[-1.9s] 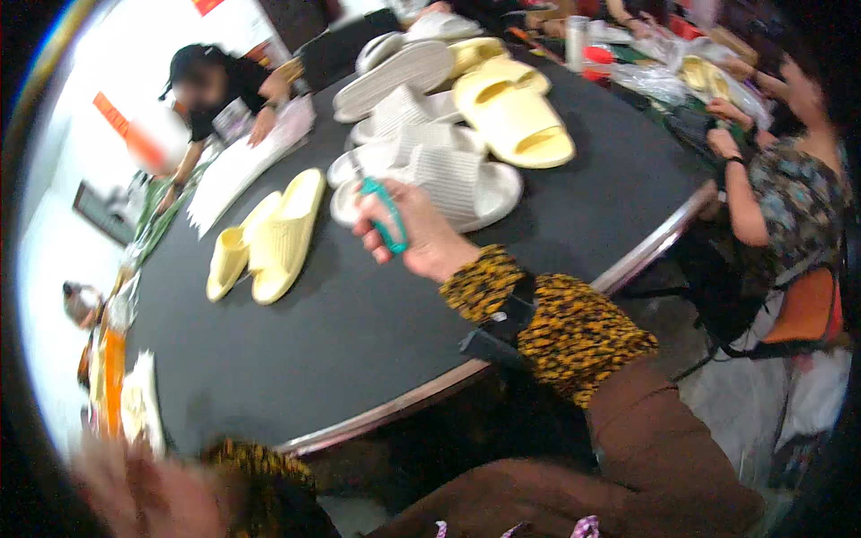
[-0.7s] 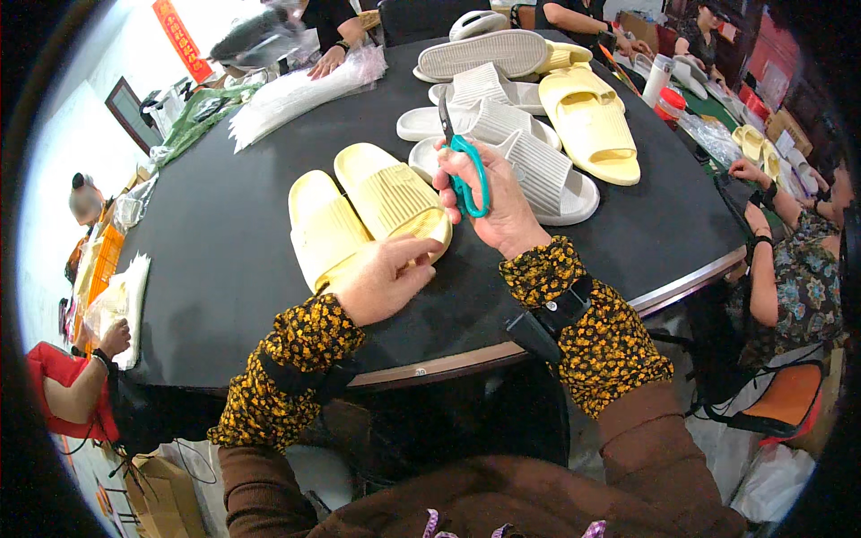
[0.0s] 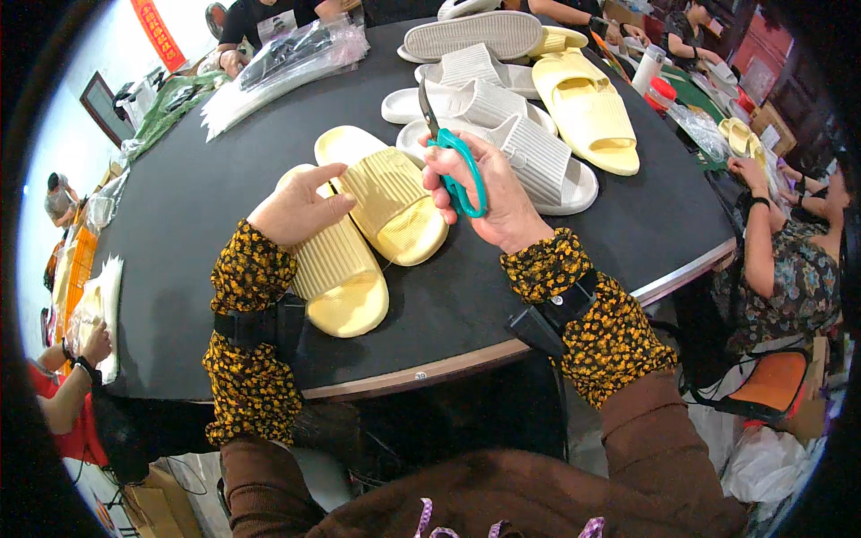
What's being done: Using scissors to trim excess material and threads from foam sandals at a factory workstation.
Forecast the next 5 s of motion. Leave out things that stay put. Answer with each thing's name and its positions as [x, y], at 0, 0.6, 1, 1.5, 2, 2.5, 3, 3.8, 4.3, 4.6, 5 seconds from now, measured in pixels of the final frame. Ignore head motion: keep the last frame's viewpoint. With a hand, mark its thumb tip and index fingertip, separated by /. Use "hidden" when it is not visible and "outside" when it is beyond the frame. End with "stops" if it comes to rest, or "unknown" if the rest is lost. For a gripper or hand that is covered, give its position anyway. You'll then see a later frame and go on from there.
teal-handled scissors: [448, 151] [448, 153] [444, 153] [443, 152] [441, 155] [439, 157] [438, 155] [412, 203] stops
pair of yellow foam sandals: [361, 229] [348, 208] [353, 221] [354, 220] [355, 220] [355, 221] [331, 190] [331, 194] [331, 195] [324, 199] [310, 184]
left hand: [348, 199]/[341, 179] [327, 184]/[327, 178] [296, 178]/[296, 181] [309, 204]/[320, 200] [283, 176]/[296, 162] [337, 220]/[336, 196] [316, 184]/[320, 166] [287, 173]/[293, 169] [302, 200]/[299, 179] [304, 193]/[304, 185] [287, 175]/[289, 170]
right hand: [435, 153]/[425, 149] [431, 159]/[424, 150] [430, 159]/[422, 151] [429, 161]/[422, 151] [428, 163]/[420, 153] [427, 163]/[418, 155] [425, 166]/[417, 154] [404, 225]/[403, 191] [409, 218]/[410, 186] [408, 217]/[410, 188] [410, 223]/[411, 193]

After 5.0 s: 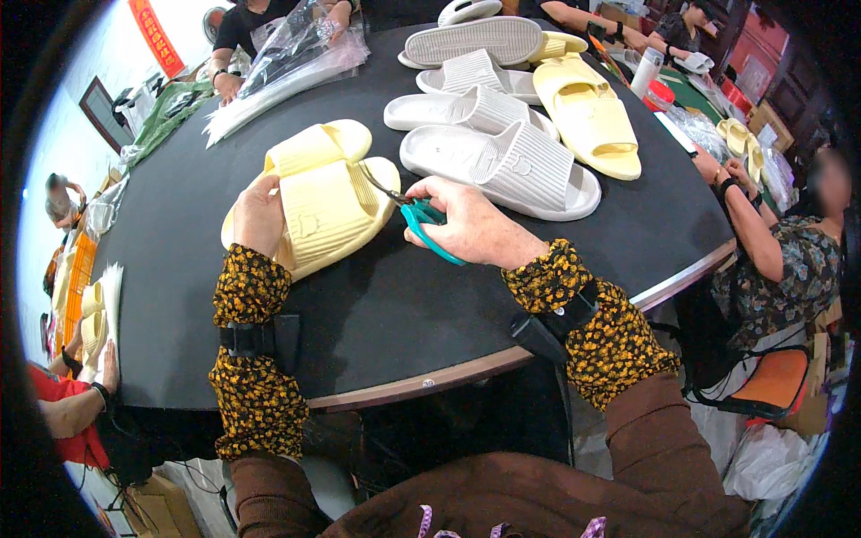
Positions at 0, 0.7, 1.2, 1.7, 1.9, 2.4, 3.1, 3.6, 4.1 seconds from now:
teal-handled scissors: [417, 214] [414, 226] [413, 222] [416, 206] [416, 208] [418, 206] [418, 205] [422, 198] [424, 193]
pair of yellow foam sandals: [312, 192] [303, 183] [307, 180] [313, 177] [313, 170] [312, 165] [321, 171] [328, 169] [330, 165]
left hand: [289, 184]/[290, 178] [274, 178]/[275, 174] [275, 179]/[277, 175] [276, 181]/[278, 168] [275, 182]/[277, 165] [278, 178]/[277, 159] [293, 183]/[288, 169] [295, 182]/[295, 165] [305, 187]/[304, 167]
right hand: [413, 231]/[413, 201] [411, 245]/[412, 213] [410, 237]/[413, 210] [411, 221]/[413, 196] [413, 219]/[417, 192] [415, 218]/[420, 191] [419, 216]/[424, 185] [419, 208]/[424, 180] [421, 207]/[431, 172]

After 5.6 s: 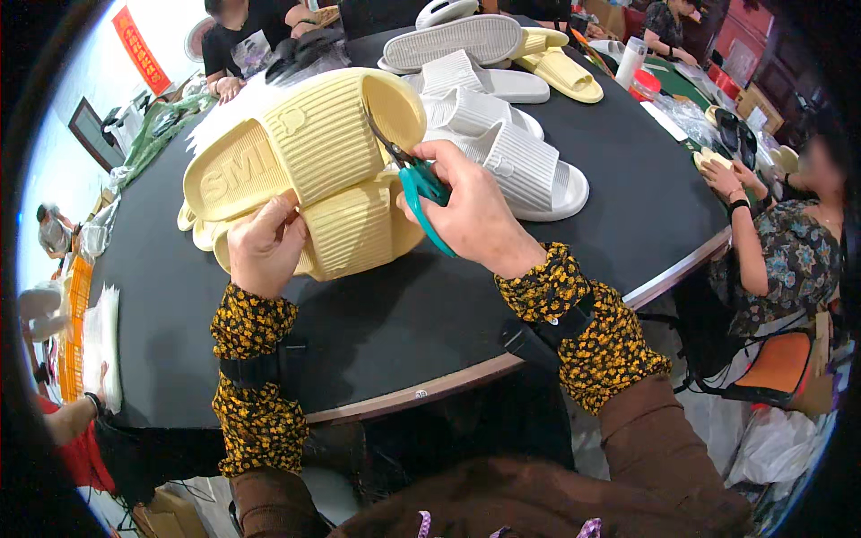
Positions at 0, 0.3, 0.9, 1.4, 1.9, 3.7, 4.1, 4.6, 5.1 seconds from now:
teal-handled scissors: [414, 179] [415, 173] [420, 164] [439, 164] [437, 167] [420, 182] [413, 194] [416, 194] [412, 180]
pair of yellow foam sandals: [320, 168] [320, 162] [326, 160] [323, 195] [326, 206] [307, 193] [287, 183] [284, 182] [293, 182]
left hand: [296, 213]/[298, 188] [297, 210]/[300, 186] [302, 214]/[305, 186] [290, 193]/[291, 174] [284, 186]/[285, 172] [268, 194]/[264, 191] [255, 185]/[248, 191] stops
right hand: [406, 195]/[415, 154] [404, 189]/[414, 150] [410, 180]/[423, 142] [422, 175]/[427, 136] [419, 180]/[426, 150] [405, 196]/[410, 165] [412, 207]/[411, 174] [416, 205]/[416, 176] [411, 192]/[411, 165]

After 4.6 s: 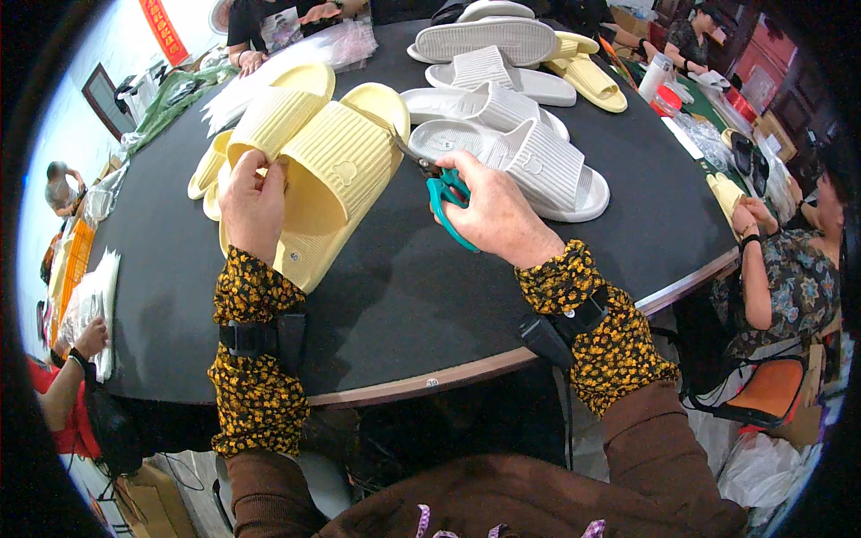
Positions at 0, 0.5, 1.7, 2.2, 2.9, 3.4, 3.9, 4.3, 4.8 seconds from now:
teal-handled scissors: [443, 186] [440, 171] [475, 155] [473, 156] [475, 159] [474, 160] [454, 164] stops
pair of yellow foam sandals: [309, 159] [317, 161] [561, 126] stops
pair of yellow foam sandals: [209, 172] [209, 172] [253, 162] [285, 152] [381, 248] [411, 277] [440, 269] [387, 248] [381, 253]
left hand: [276, 161]/[269, 166] [272, 165]/[265, 168] [259, 128]/[257, 120] [246, 176]/[248, 171] [324, 305]/[332, 273] [338, 352]/[341, 314] [361, 301]/[367, 254] [319, 244]/[327, 206] [308, 240]/[298, 227]
right hand: [442, 196]/[443, 167] [438, 182]/[441, 156] [456, 161]/[464, 120] [456, 166]/[469, 142] [455, 168]/[466, 140] [458, 170]/[468, 133] [443, 167]/[460, 141] [440, 168]/[455, 139] [442, 173]/[453, 144]

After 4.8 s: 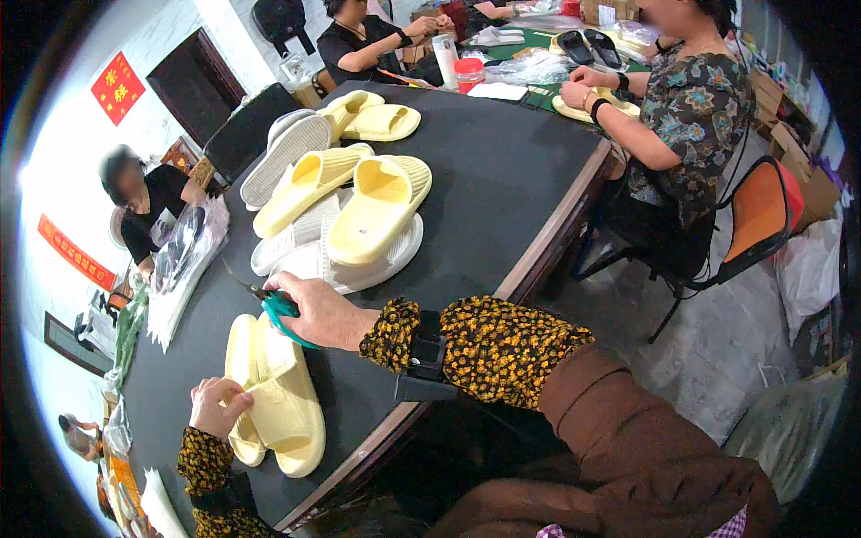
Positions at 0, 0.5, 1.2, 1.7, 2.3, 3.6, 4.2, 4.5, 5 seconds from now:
teal-handled scissors: [277, 307] [276, 308] [292, 304] [298, 293] [258, 329] [278, 361] [281, 357] stops
pair of yellow foam sandals: [273, 393] [275, 402] [266, 405] [263, 386] [215, 375] [198, 373] [200, 368] stops
left hand: [249, 402]/[240, 396] [256, 408]/[253, 406] [241, 393]/[246, 390] [238, 381]/[241, 363] [215, 376]/[203, 357] [198, 392]/[183, 373] [205, 394]/[183, 372] [210, 393]/[187, 371] [217, 394]/[192, 370]
right hand: [275, 317]/[271, 291] [275, 318]/[271, 290] [286, 317]/[282, 290] [292, 307]/[283, 278] [255, 347]/[241, 317] [283, 371]/[270, 348] [284, 367]/[271, 343] [281, 367]/[267, 340] [278, 362]/[267, 338]

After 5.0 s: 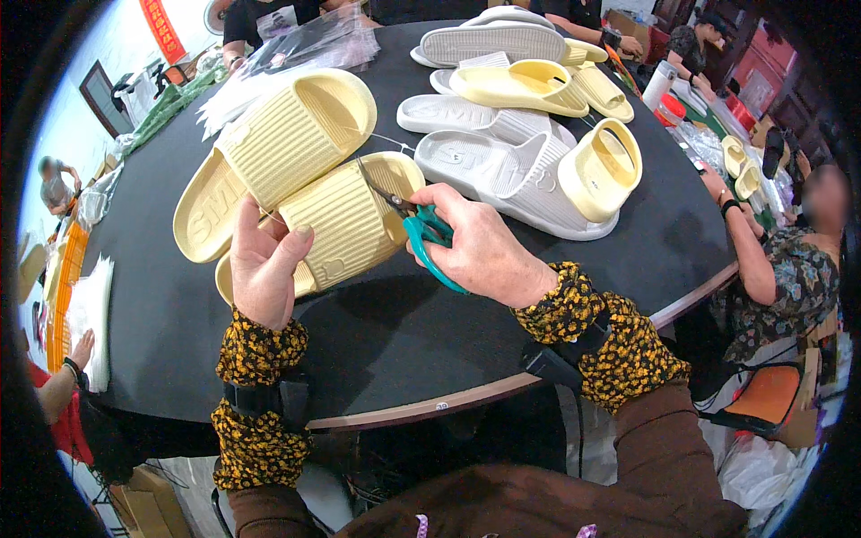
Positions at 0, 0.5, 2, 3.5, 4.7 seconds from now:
teal-handled scissors: [421, 226] [420, 219] [428, 201] [436, 176] [438, 178]
pair of yellow foam sandals: [304, 182] [315, 187] [321, 179] [325, 175] [319, 180]
left hand: [304, 228]/[276, 175] [309, 230]/[293, 181] [324, 244]/[310, 182] [337, 250]/[321, 182] [308, 226]/[295, 177]
right hand: [418, 237]/[420, 202] [421, 233]/[423, 194] [418, 221]/[424, 169] [421, 196]/[432, 150] [423, 196]/[432, 160]

